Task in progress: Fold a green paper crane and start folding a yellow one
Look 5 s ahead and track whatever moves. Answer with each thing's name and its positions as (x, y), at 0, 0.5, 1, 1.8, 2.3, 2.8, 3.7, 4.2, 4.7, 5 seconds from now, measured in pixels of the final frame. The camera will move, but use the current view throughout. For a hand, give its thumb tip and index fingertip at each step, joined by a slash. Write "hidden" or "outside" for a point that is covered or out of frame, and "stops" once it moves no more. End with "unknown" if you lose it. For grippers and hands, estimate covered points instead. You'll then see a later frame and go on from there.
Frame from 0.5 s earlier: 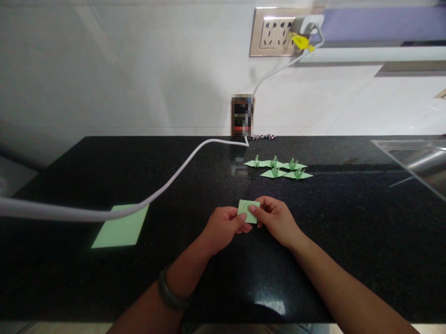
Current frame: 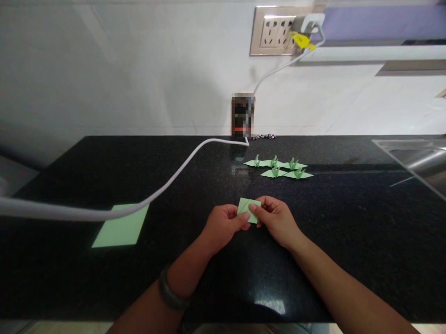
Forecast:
left hand: (250, 214)/(250, 218) (251, 218)/(250, 219) (248, 213)/(250, 222) (249, 213)/(248, 217) (245, 212)/(247, 217) (245, 211)/(246, 216) (246, 214)/(247, 221) (237, 201)/(235, 200) (239, 202)/(239, 198) (237, 203)/(236, 193)
right hand: (252, 205)/(253, 211) (254, 204)/(255, 210) (253, 204)/(255, 210) (252, 204)/(254, 209) (247, 212)/(246, 211) (255, 202)/(246, 213) (253, 205)/(251, 213) (249, 213)/(257, 217) (255, 214)/(246, 208) (254, 216)/(245, 211)

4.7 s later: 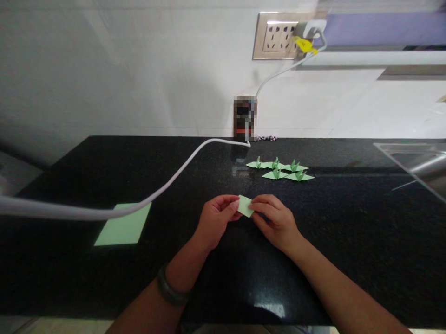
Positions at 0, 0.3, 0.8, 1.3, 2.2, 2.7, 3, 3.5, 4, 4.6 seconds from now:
left hand: (240, 203)/(241, 200) (238, 204)/(237, 194) (242, 208)/(246, 204) (247, 210)/(250, 207) (249, 213)/(251, 208) (248, 212)/(249, 207) (245, 213)/(241, 199) (249, 212)/(244, 216) (244, 203)/(242, 210) (244, 207)/(242, 214)
right hand: (256, 215)/(247, 209) (255, 217)/(246, 212) (256, 213)/(249, 210) (256, 208)/(252, 206) (255, 208)/(251, 207) (253, 208)/(258, 190) (251, 217)/(249, 201) (248, 215)/(251, 197) (250, 212)/(253, 195) (247, 217)/(246, 221)

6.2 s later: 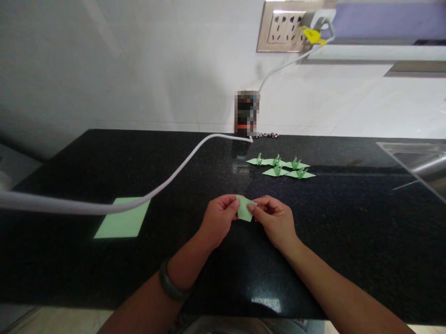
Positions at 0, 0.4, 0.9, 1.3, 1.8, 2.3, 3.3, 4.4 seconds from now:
folded green origami paper: (245, 209) (242, 211) (241, 211) (240, 215) (240, 214) (240, 215) (243, 220) (238, 210)
left hand: (242, 201)/(246, 198) (239, 199)/(244, 199) (239, 197)/(243, 200) (242, 199)/(244, 202) (242, 201)/(244, 202) (242, 202)/(244, 203) (246, 205)/(247, 212) (232, 195)/(233, 198)
right hand: (250, 207)/(251, 205) (252, 217)/(243, 208) (251, 218)/(240, 208) (249, 220)/(239, 212) (245, 213)/(246, 218) (246, 214)/(247, 221) (240, 220)/(246, 226) (251, 205)/(248, 215)

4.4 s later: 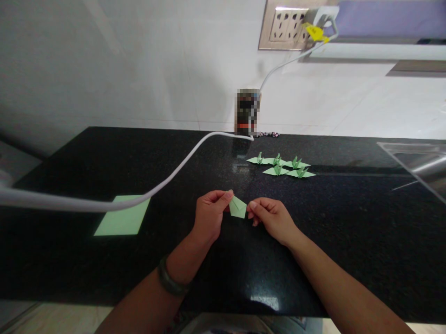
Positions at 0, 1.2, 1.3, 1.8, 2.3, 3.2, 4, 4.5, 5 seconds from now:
folded green origami paper: (238, 208) (251, 204) (253, 205) (249, 207) (248, 209) (251, 212) (248, 213) (250, 213) (250, 209)
left hand: (232, 193)/(233, 196) (248, 206)/(242, 207) (250, 208)/(244, 208) (248, 204)/(247, 201) (247, 206)/(246, 203) (251, 211)/(250, 207) (247, 207)/(246, 205) (247, 207)/(246, 202) (248, 207)/(248, 207)
right hand: (251, 203)/(248, 213) (257, 197)/(254, 201) (261, 195)/(256, 196) (248, 208)/(250, 213) (250, 207)/(248, 205) (256, 206)/(256, 203) (250, 209)/(250, 203) (257, 209)/(254, 210) (252, 212)/(250, 206)

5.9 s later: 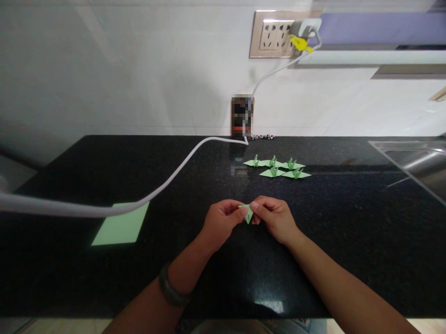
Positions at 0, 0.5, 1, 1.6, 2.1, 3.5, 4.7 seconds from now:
left hand: (249, 211)/(249, 211) (250, 214)/(251, 220) (240, 204)/(243, 219) (240, 201)/(247, 207) (249, 213)/(248, 204) (245, 209)/(245, 209) (244, 209)/(245, 212)
right hand: (253, 206)/(251, 214) (247, 212)/(246, 212) (256, 202)/(248, 196) (252, 205)/(253, 207) (249, 211)/(249, 208) (246, 213)/(245, 212) (248, 212)/(247, 214)

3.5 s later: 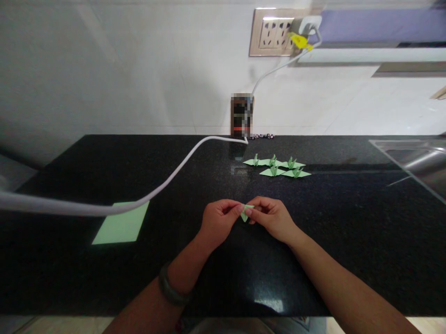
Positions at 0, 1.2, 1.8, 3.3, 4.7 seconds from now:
folded green origami paper: (246, 212) (245, 216) (246, 212) (249, 205) (244, 199)
left hand: (245, 208)/(245, 208) (244, 209)/(245, 211) (253, 218)/(253, 222) (244, 208)/(245, 205) (243, 206)/(242, 197)
right hand: (246, 212)/(244, 211) (248, 211)/(247, 213) (247, 211)/(248, 213) (247, 210)/(245, 195) (247, 206)/(244, 217)

